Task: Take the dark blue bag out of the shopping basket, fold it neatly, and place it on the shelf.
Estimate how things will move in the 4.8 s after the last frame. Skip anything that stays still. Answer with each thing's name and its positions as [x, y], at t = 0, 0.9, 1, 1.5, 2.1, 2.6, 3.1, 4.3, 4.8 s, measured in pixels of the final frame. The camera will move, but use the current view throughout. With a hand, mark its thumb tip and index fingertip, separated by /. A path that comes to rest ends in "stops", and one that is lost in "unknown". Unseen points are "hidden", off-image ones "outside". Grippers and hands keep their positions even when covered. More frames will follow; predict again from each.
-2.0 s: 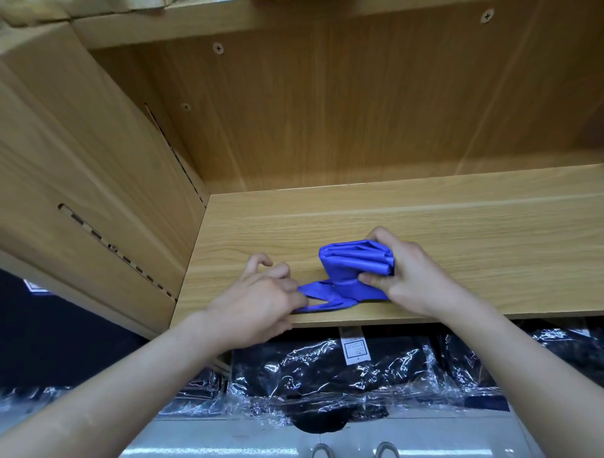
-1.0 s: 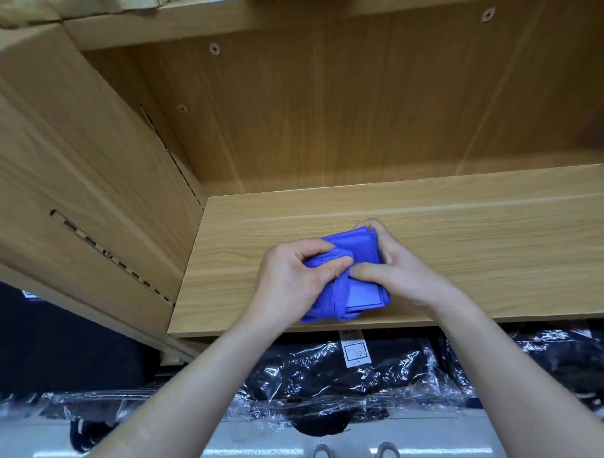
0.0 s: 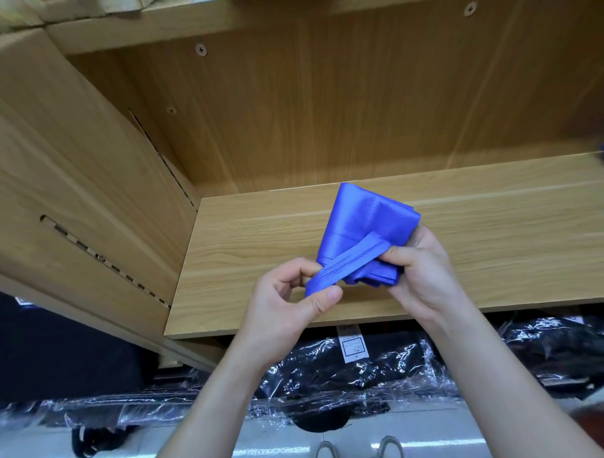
folded dark blue bag: [366, 236] [343, 289] [343, 291] [360, 282] [367, 296] [380, 302] [387, 286] [338, 280] [336, 293]
left hand: [343, 292]/[337, 285] [318, 272]/[323, 250] [327, 270]/[326, 252] [340, 272]/[331, 232] [322, 270]/[330, 273] [357, 264]/[361, 277] [365, 254]/[371, 241] [311, 274]/[307, 264] [330, 292]/[344, 274]
right hand: [366, 253]/[364, 218] [351, 294]/[328, 236] [351, 294]/[329, 248] [387, 274]/[366, 244] [387, 277]/[357, 260] [391, 292]/[359, 267] [391, 281]/[366, 238] [325, 306]/[316, 264] [350, 287]/[339, 272]

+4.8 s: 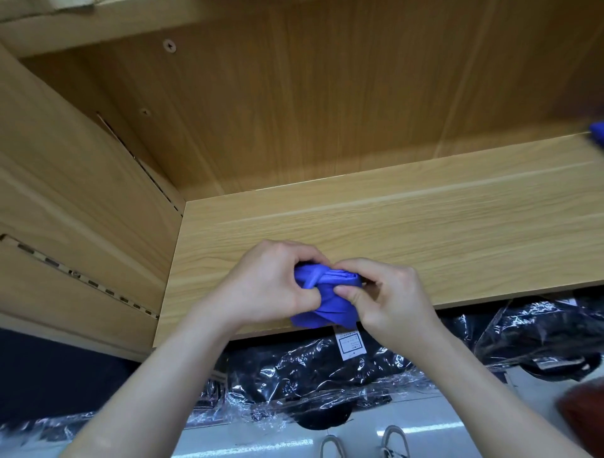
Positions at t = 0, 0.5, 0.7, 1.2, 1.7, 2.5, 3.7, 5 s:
folded dark blue bag: [326, 295] [346, 282] [346, 274] [328, 259] [335, 293] [338, 265] [331, 246] [445, 247]
left hand: [319, 294]/[334, 274] [342, 258]/[331, 253] [342, 250]/[334, 242] [303, 218]/[297, 231] [344, 250]/[332, 234] [326, 224]/[308, 197] [327, 252]/[328, 206] [424, 282]/[392, 230]
right hand: [340, 288]/[328, 272] [354, 246]/[357, 232] [357, 234]/[365, 225] [315, 315]/[339, 235] [367, 265]/[349, 241] [361, 236]/[355, 211] [339, 251]/[338, 236] [457, 268]/[488, 229]

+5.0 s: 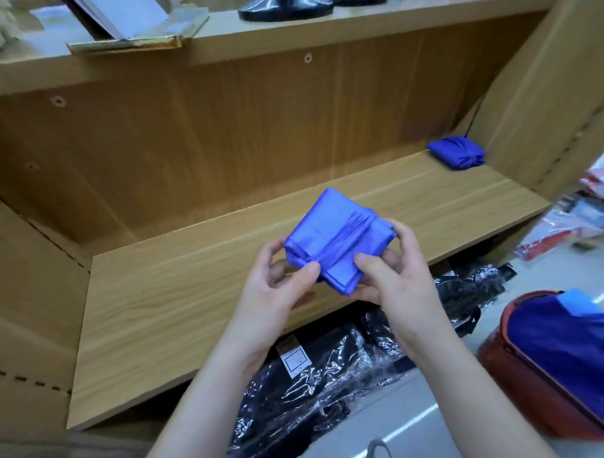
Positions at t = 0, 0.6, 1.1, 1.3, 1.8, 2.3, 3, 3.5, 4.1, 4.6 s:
folded dark blue bag: [340, 240] [456, 236] [420, 182] [404, 168] [421, 166] [422, 160] stops
dark blue tote bag: [562, 348] [562, 348] [562, 348] [562, 348] [562, 348] [562, 348] [562, 348] [562, 348] [576, 338] outside
left hand: [330, 270]/[303, 237] [470, 239]/[437, 204] [434, 178]/[416, 155] [431, 167]/[405, 148] [443, 175]/[431, 154] [448, 165]/[434, 148] outside outside [557, 313]/[554, 307] outside
right hand: [354, 256]/[367, 222] [520, 232]/[525, 232] [532, 187]/[529, 161] [492, 178]/[489, 146] [454, 163]/[453, 153] [497, 160]/[490, 145] outside outside outside outside

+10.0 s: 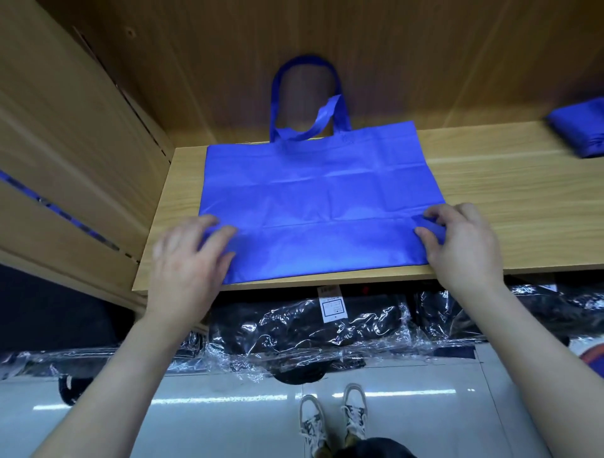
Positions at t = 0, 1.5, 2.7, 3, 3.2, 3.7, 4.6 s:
dark blue tote bag: [319, 206] [307, 216] [297, 236] [299, 225] [310, 231] [314, 240] [314, 250]
left hand: [231, 250]/[225, 233] [214, 228]/[185, 244] [176, 250]/[160, 248] [183, 244]/[160, 238] [204, 244]/[179, 250] [282, 280]/[279, 245] [285, 286]/[305, 257]
right hand: [421, 230]/[432, 215] [418, 207]/[432, 187] [453, 213]/[445, 210] [453, 198]/[445, 180] [371, 216]/[368, 190] [364, 238]/[349, 212] [329, 274]/[305, 253]

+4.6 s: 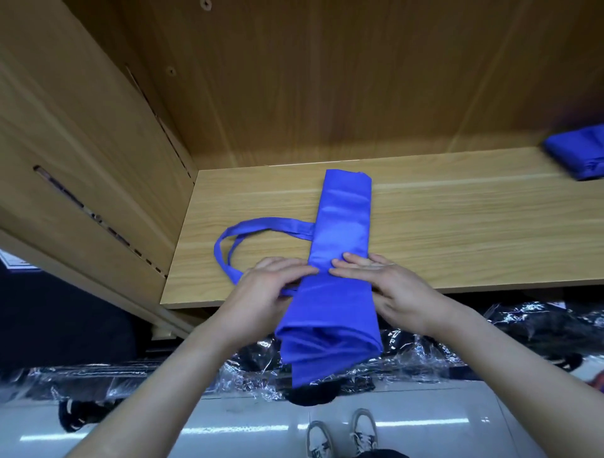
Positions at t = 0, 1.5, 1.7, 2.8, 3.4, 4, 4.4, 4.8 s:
dark blue tote bag: [335, 264] [335, 258] [334, 265] [354, 278] [343, 247] [330, 234] [332, 247] [338, 257]
left hand: [310, 298]/[327, 271] [313, 342]/[318, 286] [300, 345]/[320, 287] [276, 304]/[351, 279] [332, 244]/[302, 258] [333, 248]/[321, 233] [355, 258]/[331, 240] [360, 269]/[330, 258]
right hand: [350, 287]/[325, 268] [330, 207]/[342, 188] [335, 223]/[335, 218] [369, 233]/[356, 226] [337, 211]/[337, 229] [331, 229]/[330, 214] [340, 223]/[347, 232] [330, 230]/[352, 237]

